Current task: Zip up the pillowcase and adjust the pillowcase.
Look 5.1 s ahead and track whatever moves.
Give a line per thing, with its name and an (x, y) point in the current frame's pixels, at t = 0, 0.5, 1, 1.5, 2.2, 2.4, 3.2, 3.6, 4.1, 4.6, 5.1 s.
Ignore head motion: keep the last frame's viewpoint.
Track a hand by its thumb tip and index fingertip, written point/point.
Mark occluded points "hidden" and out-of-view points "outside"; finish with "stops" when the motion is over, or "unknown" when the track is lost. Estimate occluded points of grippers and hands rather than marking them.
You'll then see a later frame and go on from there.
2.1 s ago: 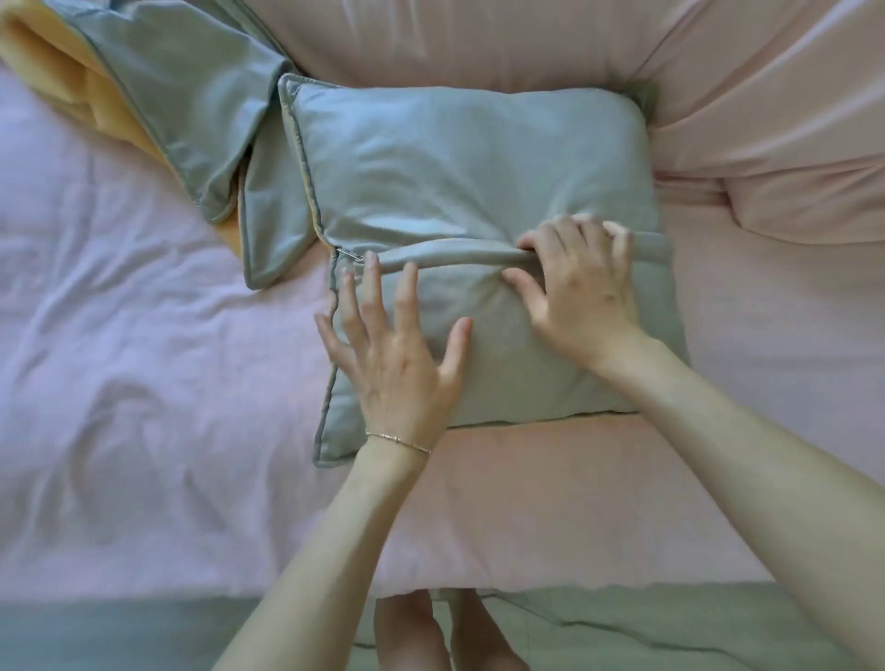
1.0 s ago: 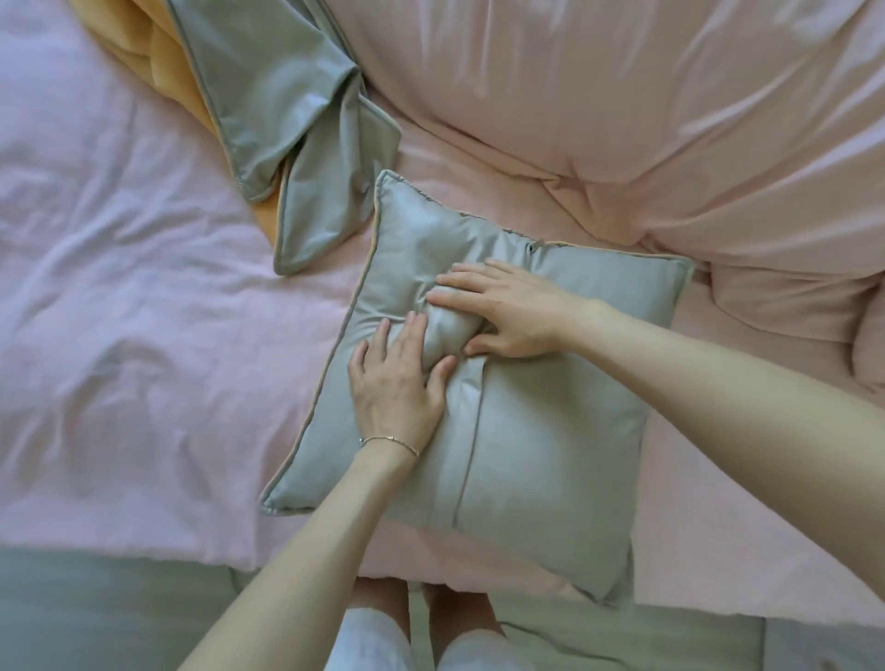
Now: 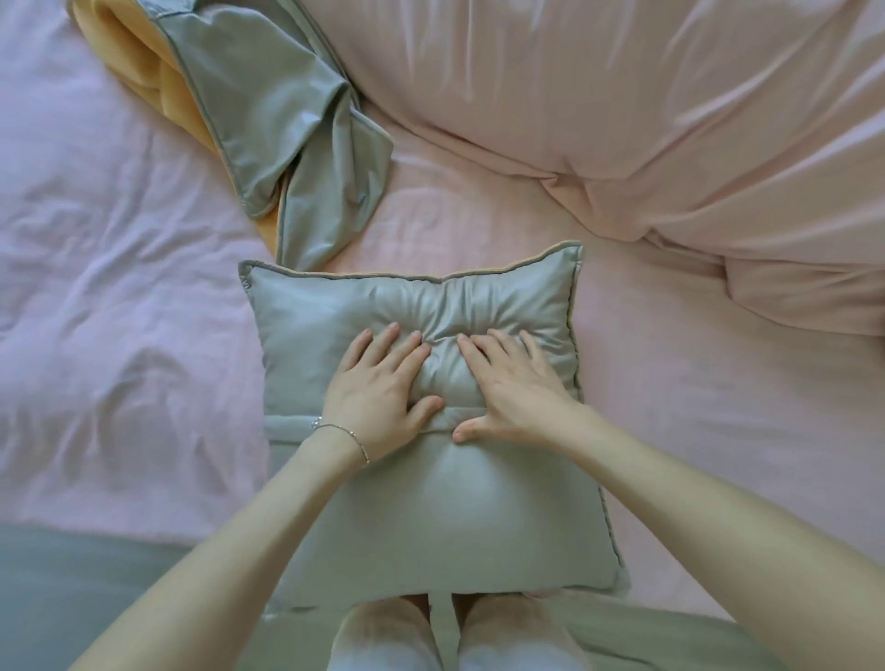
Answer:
grey-green cushion with yellow piping: (436, 429) (434, 422) (425, 424) (410, 422) (391, 434) (392, 427) (383, 423) (422, 423) (427, 435) (432, 423) (432, 415)
left hand: (438, 398)/(421, 352) (428, 352)/(397, 382) (342, 381)/(326, 317) (372, 386)/(361, 339) (342, 398)/(308, 332) (312, 398)/(276, 329) (323, 379)/(306, 336) (474, 415)/(464, 318) (435, 406)/(419, 409) (478, 385)/(473, 312) (462, 362)/(440, 348)
right hand: (447, 431)/(459, 329) (449, 386)/(465, 393) (386, 409)/(387, 279) (369, 415)/(383, 321) (360, 434)/(391, 332) (323, 426)/(304, 303) (392, 378)/(412, 318) (453, 421)/(485, 312) (472, 426)/(461, 416) (480, 409)/(512, 310) (471, 359)/(496, 329)

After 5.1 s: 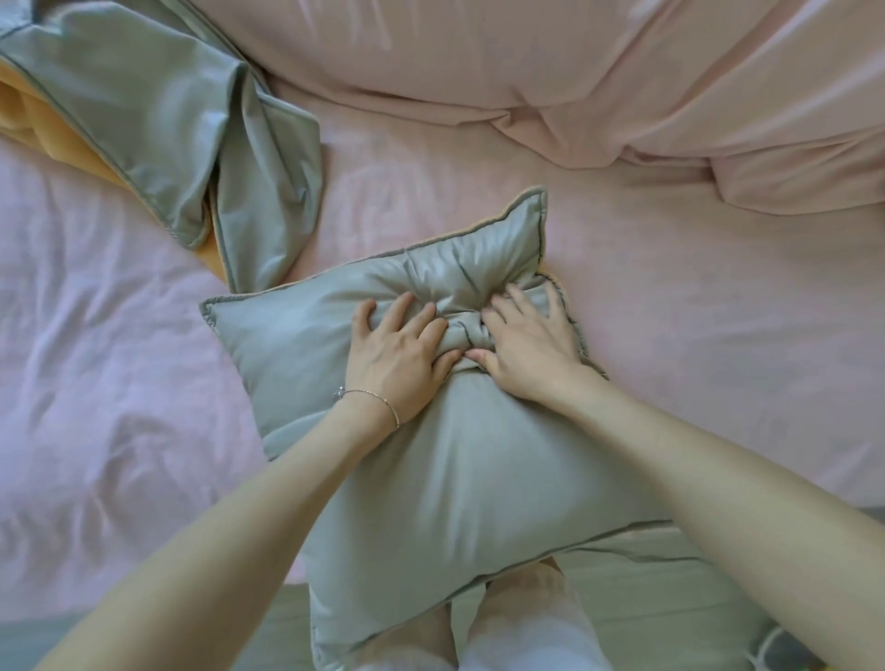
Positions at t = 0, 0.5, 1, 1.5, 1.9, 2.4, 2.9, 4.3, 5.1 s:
grey-green cushion with yellow piping: (440, 408) (437, 431) (471, 378) (484, 353) (477, 344) (460, 318) (475, 342) (428, 321) (417, 327)
left hand: (456, 347)/(431, 336) (459, 337)/(425, 378) (378, 366)/(393, 345) (340, 314)/(320, 294) (346, 319)/(337, 303) (338, 295)/(338, 301) (337, 296)/(305, 264) (305, 246)/(288, 220) (315, 334)/(261, 324)
right hand: (465, 339)/(483, 299) (482, 339)/(507, 354) (417, 270)/(424, 278) (433, 305)/(428, 257) (378, 263)/(366, 215) (348, 251)/(334, 215) (330, 222)/(319, 202) (371, 303)/(353, 263) (343, 261)/(332, 245)

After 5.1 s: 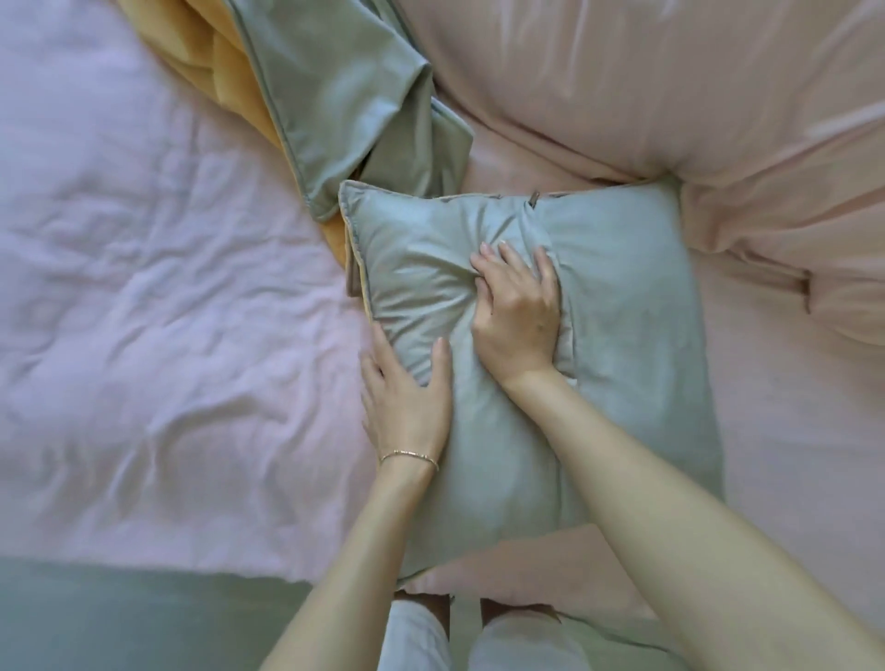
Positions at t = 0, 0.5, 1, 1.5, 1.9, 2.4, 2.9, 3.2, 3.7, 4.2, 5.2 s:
grey-green cushion with yellow piping: (539, 360) (572, 371) (546, 356) (553, 376) (546, 368) (545, 350) (574, 406) (592, 435) (598, 459) (613, 474) (616, 461)
left hand: (436, 340)/(377, 314) (546, 241)/(532, 279) (416, 230)/(416, 196) (386, 269)/(389, 266) (393, 312)/(389, 299) (375, 264)/(382, 285) (439, 319)/(408, 279) (484, 400)/(435, 336) (458, 393)/(418, 392) (624, 381)/(522, 322) (603, 317)/(531, 365)
right hand: (485, 277)/(473, 258) (704, 281)/(697, 296) (460, 188)/(461, 179) (448, 218)/(464, 241) (433, 302)/(428, 275) (411, 229)/(424, 251) (446, 321)/(431, 252) (494, 398)/(484, 320) (453, 347)/(446, 289) (594, 309)/(563, 295) (717, 231)/(727, 162)

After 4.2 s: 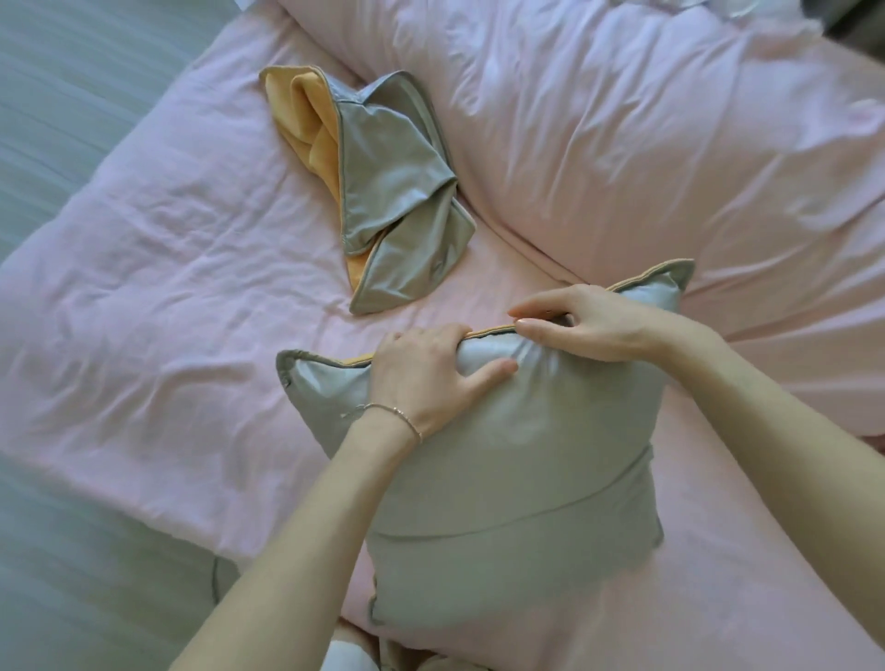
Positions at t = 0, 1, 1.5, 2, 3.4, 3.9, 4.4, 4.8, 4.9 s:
grey-green cushion with yellow piping: (509, 450) (517, 450) (482, 457) (559, 454) (539, 399) (525, 419) (523, 447) (520, 455) (512, 461)
left hand: (517, 361)/(471, 334) (518, 329)/(471, 368) (519, 299)/(495, 275) (457, 298)/(464, 324) (464, 320)/(456, 303) (472, 321)/(472, 301) (444, 397)/(441, 374) (548, 389)/(538, 386) (633, 419)/(638, 405)
right hand: (513, 323)/(501, 320) (599, 295)/(625, 268) (507, 307)/(516, 338) (501, 241)/(510, 284) (509, 343)/(528, 323) (509, 354)/(532, 335) (576, 524)/(620, 525) (624, 476)/(616, 461) (611, 479)/(609, 461)

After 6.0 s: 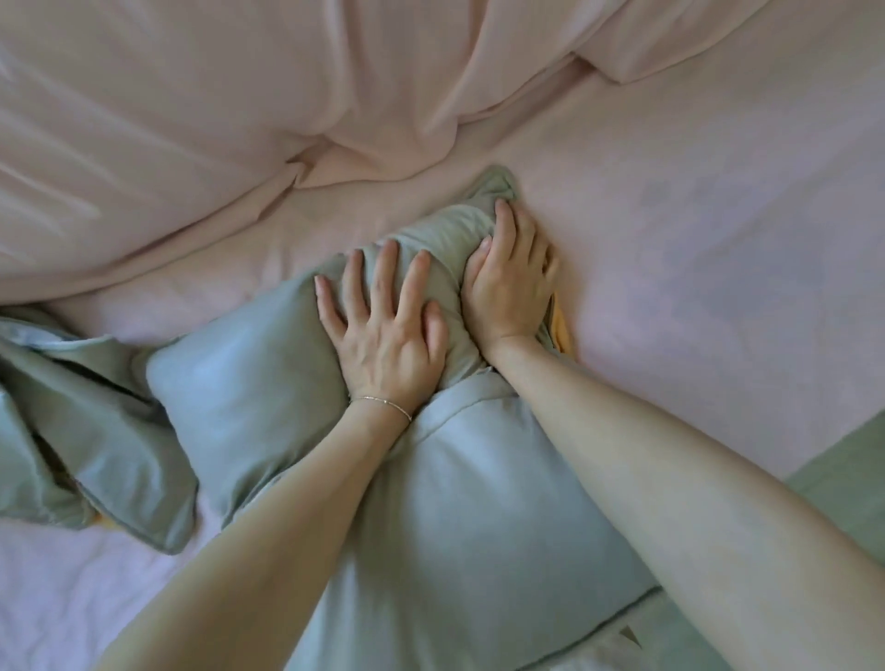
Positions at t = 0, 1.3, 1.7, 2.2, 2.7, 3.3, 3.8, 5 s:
grey-green cushion with yellow piping: (429, 436) outside (589, 585) (577, 540) (555, 488) (571, 501) (568, 543) (565, 531)
left hand: (424, 303)/(415, 258) (358, 611)/outside (539, 437)/(511, 339) (555, 462)/(537, 395) (524, 342)/(510, 302) (531, 344)/(516, 304) (663, 468)/(630, 418) (565, 333)/(561, 301)
right hand: (493, 235)/(497, 215) (547, 432)/(561, 381) (591, 369)/(594, 279) (631, 426)/(648, 350) (573, 327)/(583, 292) (659, 321)/(642, 273) (729, 477)/(692, 381) (681, 409)/(693, 326)

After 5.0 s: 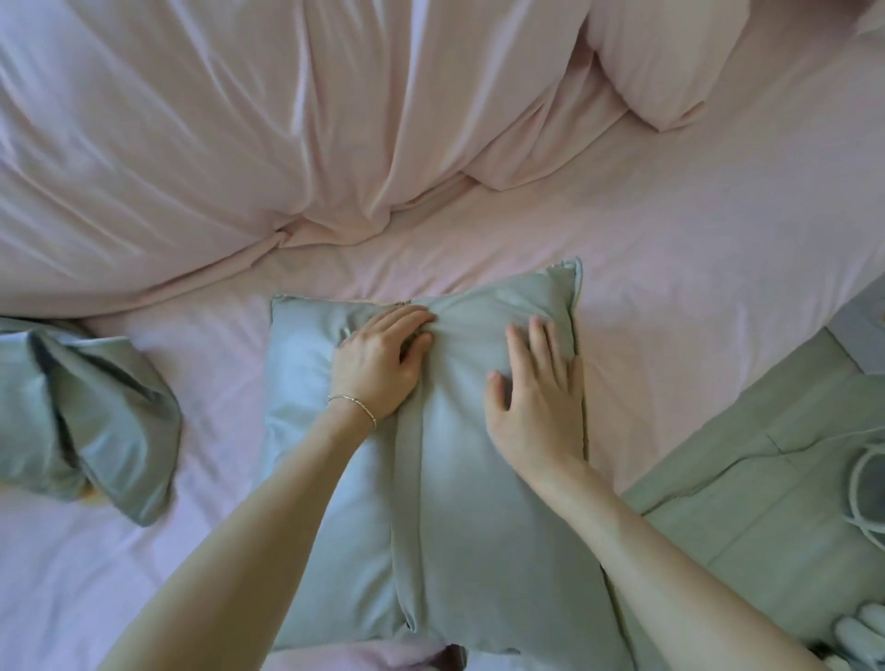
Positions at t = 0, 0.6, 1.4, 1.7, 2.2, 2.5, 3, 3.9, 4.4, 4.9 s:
grey-green cushion with yellow piping: (431, 463) (371, 503) (348, 466) (358, 449) (374, 431) (368, 400) (352, 444) (403, 393) (375, 422) (356, 450)
left hand: (429, 328)/(433, 312) (357, 384)/(368, 391) (220, 437)/(205, 398) (280, 402)/(277, 369) (296, 393)/(300, 371) (269, 340)/(270, 318) (279, 391)/(282, 359) (376, 290)/(377, 271) (380, 327)/(363, 280) (352, 308)/(335, 329)
right hand: (495, 371)/(512, 326) (450, 398)/(469, 333) (290, 402)/(280, 342) (287, 380)/(283, 332) (308, 390)/(304, 353) (281, 331)/(283, 300) (370, 303)/(364, 259) (398, 293)/(389, 273) (409, 317)/(405, 295) (435, 345)/(470, 301)

